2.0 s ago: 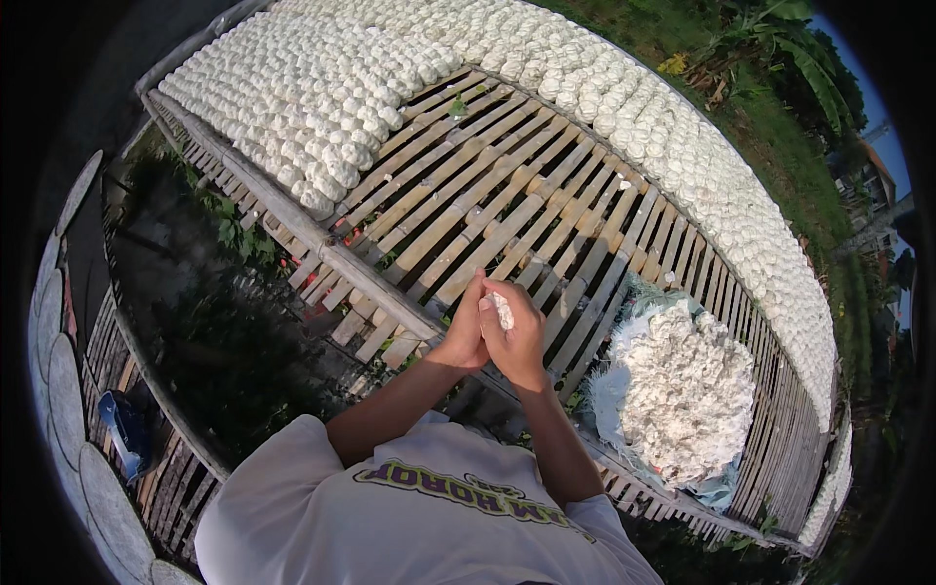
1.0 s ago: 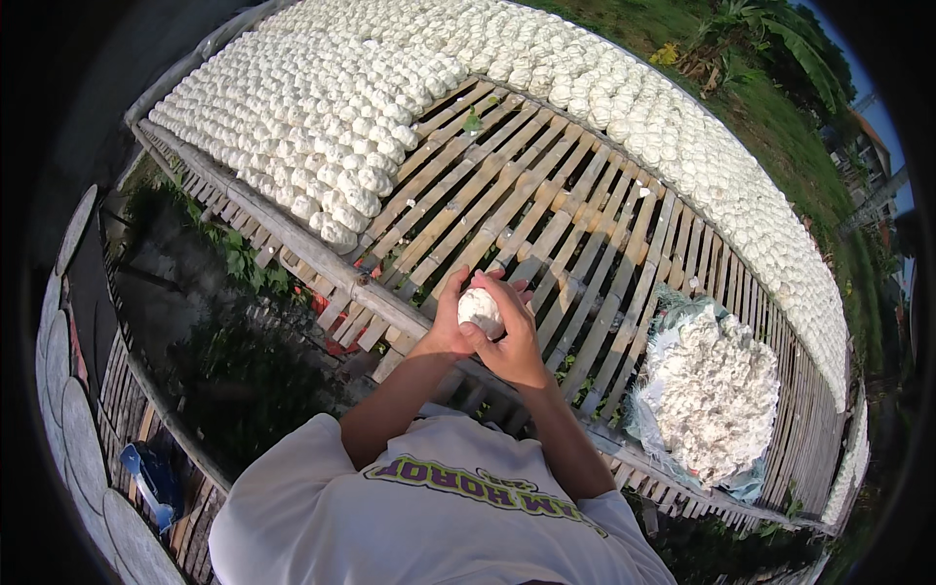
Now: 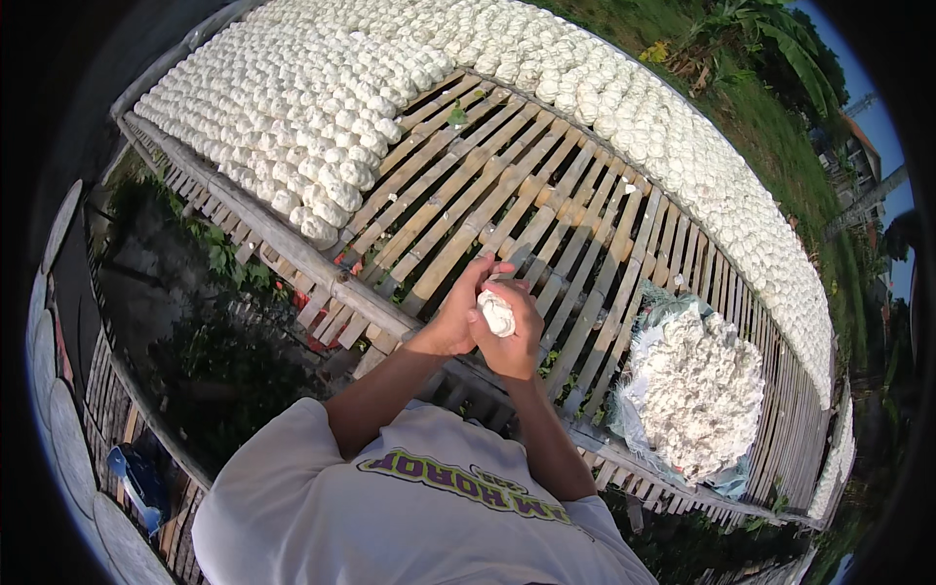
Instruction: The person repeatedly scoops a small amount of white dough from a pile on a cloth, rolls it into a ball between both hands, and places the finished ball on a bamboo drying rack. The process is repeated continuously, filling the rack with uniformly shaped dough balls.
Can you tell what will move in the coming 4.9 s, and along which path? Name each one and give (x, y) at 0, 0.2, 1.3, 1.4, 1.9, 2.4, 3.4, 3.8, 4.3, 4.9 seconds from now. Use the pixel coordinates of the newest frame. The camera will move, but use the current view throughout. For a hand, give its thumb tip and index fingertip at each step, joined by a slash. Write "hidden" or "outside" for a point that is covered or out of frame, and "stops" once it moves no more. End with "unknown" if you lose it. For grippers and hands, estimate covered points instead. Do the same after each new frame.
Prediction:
white dough ball: (496, 313) (502, 305) (500, 319) (501, 315) (464, 313) (484, 323) (492, 333) (499, 335) (483, 336) (491, 328)
left hand: (476, 258)/(509, 272) (476, 261)/(511, 270) (475, 269)/(514, 284) (475, 270)/(518, 286) (458, 265)/(505, 269) (471, 271)/(506, 285) (487, 286)/(523, 304) (483, 294)/(509, 300) (482, 294)/(507, 307) (472, 274)/(516, 285)
right hand: (470, 312)/(503, 276) (474, 305)/(511, 274) (466, 322)/(502, 279) (457, 322)/(500, 278) (444, 338)/(486, 285) (465, 322)/(482, 290) (471, 333)/(475, 316) (478, 329)/(489, 315) (465, 341)/(476, 313) (473, 332)/(494, 296)

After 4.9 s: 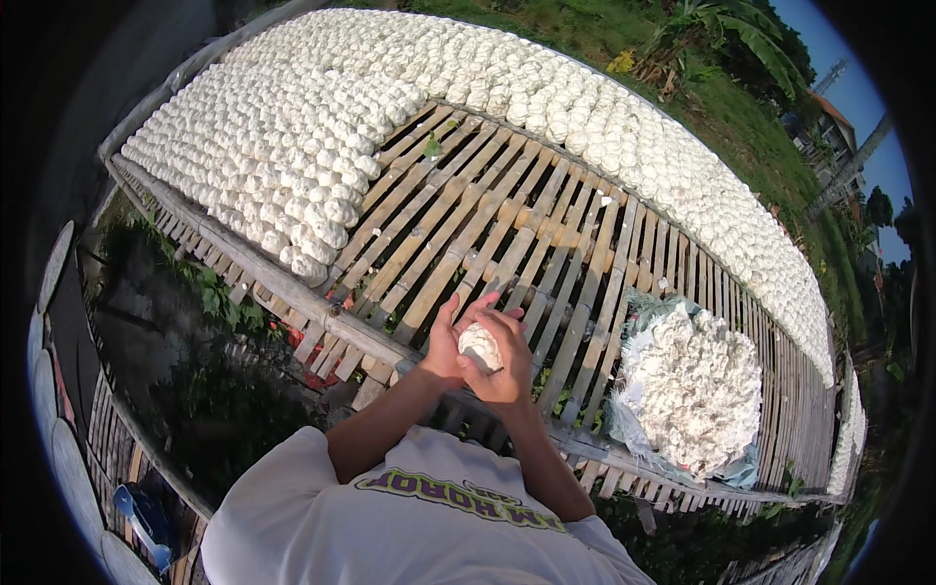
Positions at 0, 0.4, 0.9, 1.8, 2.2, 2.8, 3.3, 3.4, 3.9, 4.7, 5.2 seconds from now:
white dough ball: (480, 348) (485, 345) (500, 334) (491, 329) (483, 336) (480, 329) (487, 313) (472, 316) (472, 295) (420, 214) (382, 140)
left hand: (457, 298)/(500, 305) (461, 294)/(500, 306) (468, 287)/(503, 298) (467, 279)/(503, 296) (467, 279)/(512, 302) (454, 283)/(504, 299) (459, 279)/(504, 290) (460, 278)/(504, 292) (439, 269)/(482, 273) (372, 321)/(353, 295) (381, 332)/(361, 311)
right hand: (462, 353)/(479, 316) (464, 342)/(484, 312) (485, 328)/(496, 303) (474, 323)/(496, 301) (459, 332)/(481, 311) (453, 325)/(481, 301) (460, 318)/(485, 288) (457, 320)/(484, 288) (446, 295)/(467, 269) (419, 197)/(426, 205) (368, 144)/(384, 134)

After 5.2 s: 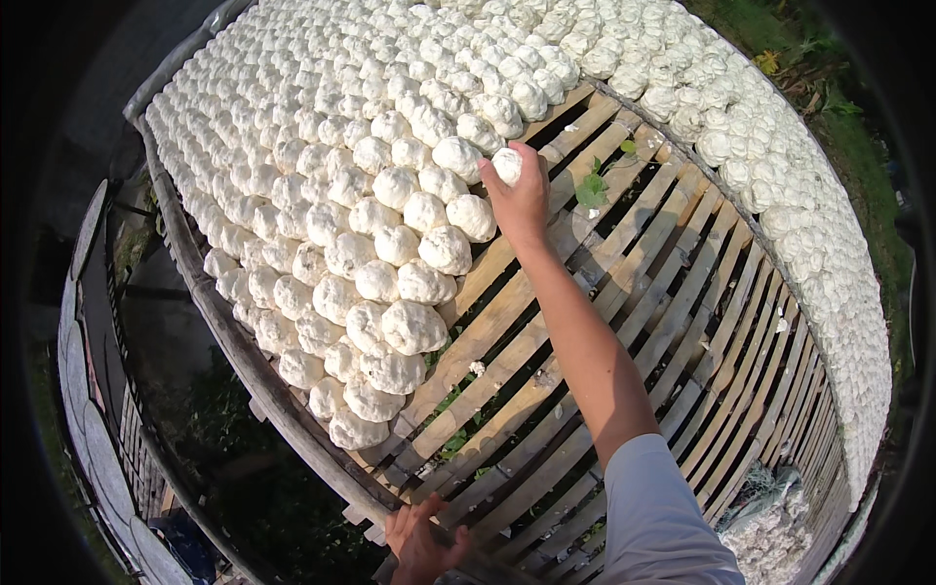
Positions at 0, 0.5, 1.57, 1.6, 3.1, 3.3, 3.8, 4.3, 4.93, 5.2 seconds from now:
white dough ball: (506, 168) (488, 184) hidden hidden hidden hidden hidden hidden hidden hidden
left hand: (461, 526)/(437, 499) (451, 514)/(430, 487) (553, 544)/(558, 530) (552, 543)/(556, 528) (729, 581)/(717, 570) (723, 576)/(711, 560) (736, 571)/(729, 565) (744, 566)/(727, 562) (747, 583)/(733, 570) outside/(735, 584)
right hand: (476, 166)/(509, 145) (607, 375)/(614, 346) (736, 564)/(751, 555) (733, 566)/(749, 557) outside/(731, 582) outside outside/(761, 582) outside outside outside

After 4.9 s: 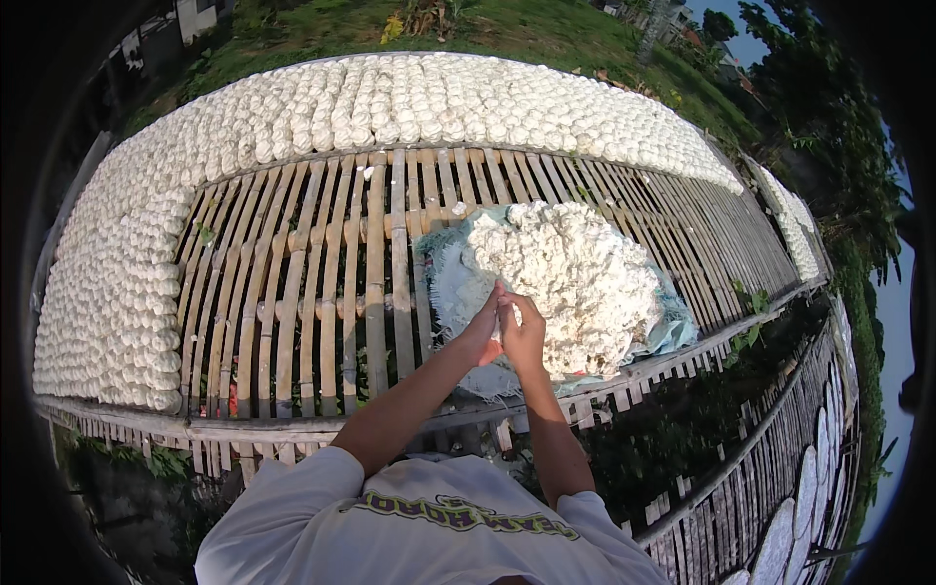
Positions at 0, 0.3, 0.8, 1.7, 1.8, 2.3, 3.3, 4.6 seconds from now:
white dough ball: (500, 326) (502, 325) (472, 324) (326, 366) (321, 366) (285, 373) (289, 364) (278, 353)
left hand: (494, 281)/(510, 298) (492, 278)/(517, 299) (455, 275)/(485, 294) (294, 336)/(331, 337) (282, 347)/(317, 344) (260, 338)/(298, 338) (262, 331)/(293, 326) (249, 337)/(278, 325)
right hand: (505, 303)/(503, 294) (510, 299)/(510, 288) (467, 307)/(470, 292) (303, 359)/(306, 342) (299, 359)/(304, 342) (266, 376)/(268, 350) (258, 363)/(263, 341) (254, 359)/(263, 337)

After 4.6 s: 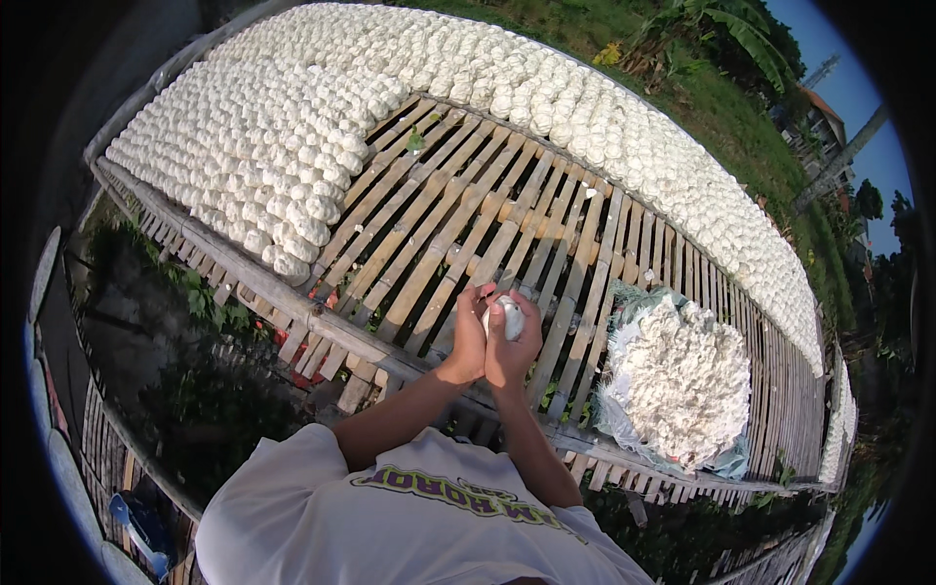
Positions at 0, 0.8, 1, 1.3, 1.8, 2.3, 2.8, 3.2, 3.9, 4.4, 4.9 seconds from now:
white dough ball: (503, 317) (505, 334) (492, 342) (487, 334) (481, 340) (483, 340) (488, 333) (487, 336) (490, 335) (483, 349) (492, 336)
left hand: (471, 281)/(507, 289) (483, 291)/(515, 304) (487, 289)/(523, 312) (478, 283)/(516, 301) (479, 301)/(503, 307) (488, 312)/(508, 321) (472, 287)/(513, 303) (471, 292)/(507, 305) (472, 298)/(508, 308) (476, 302)/(507, 317) (473, 301)/(498, 312)
right hand: (489, 311)/(502, 295) (488, 322)/(498, 315) (477, 333)/(486, 321) (479, 322)/(487, 307) (466, 333)/(478, 328) (468, 350)/(479, 340) (479, 334)/(487, 319) (475, 335)/(484, 323) (477, 333)/(487, 320) (468, 343)/(479, 330) (472, 334)/(483, 324)

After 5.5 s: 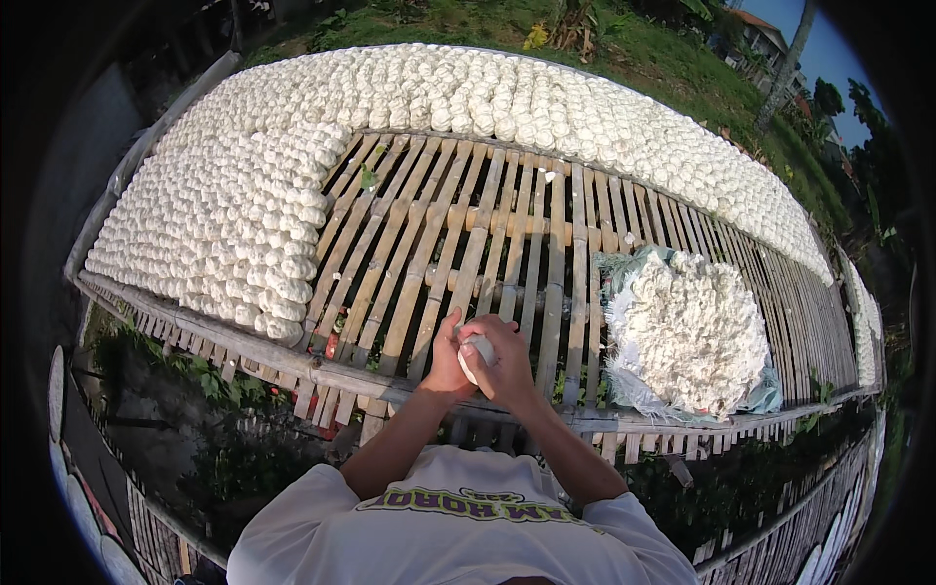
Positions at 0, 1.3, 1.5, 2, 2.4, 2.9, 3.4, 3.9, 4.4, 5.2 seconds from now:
white dough ball: (477, 357) (452, 337) (443, 330) (442, 335) (451, 306) (418, 249) (356, 180) (318, 189) hidden hidden
left hand: (452, 310)/(490, 315) (418, 299)/(451, 296) (417, 302)/(452, 294) (413, 294)/(456, 291) (379, 312)/(384, 307) (376, 357)/(372, 350) (388, 387)/(383, 382) (385, 385)/(380, 382) (358, 361)/(358, 367) (540, 392)/(537, 396)
right hand: (467, 346)/(474, 330) (431, 340)/(439, 307) (422, 339)/(437, 298) (428, 353)/(445, 304) (436, 312)/(448, 280) (409, 241)/(417, 237) (347, 180)/(356, 170) (335, 186)/(339, 183) (566, 297)/(566, 297) (713, 334)/(738, 323)

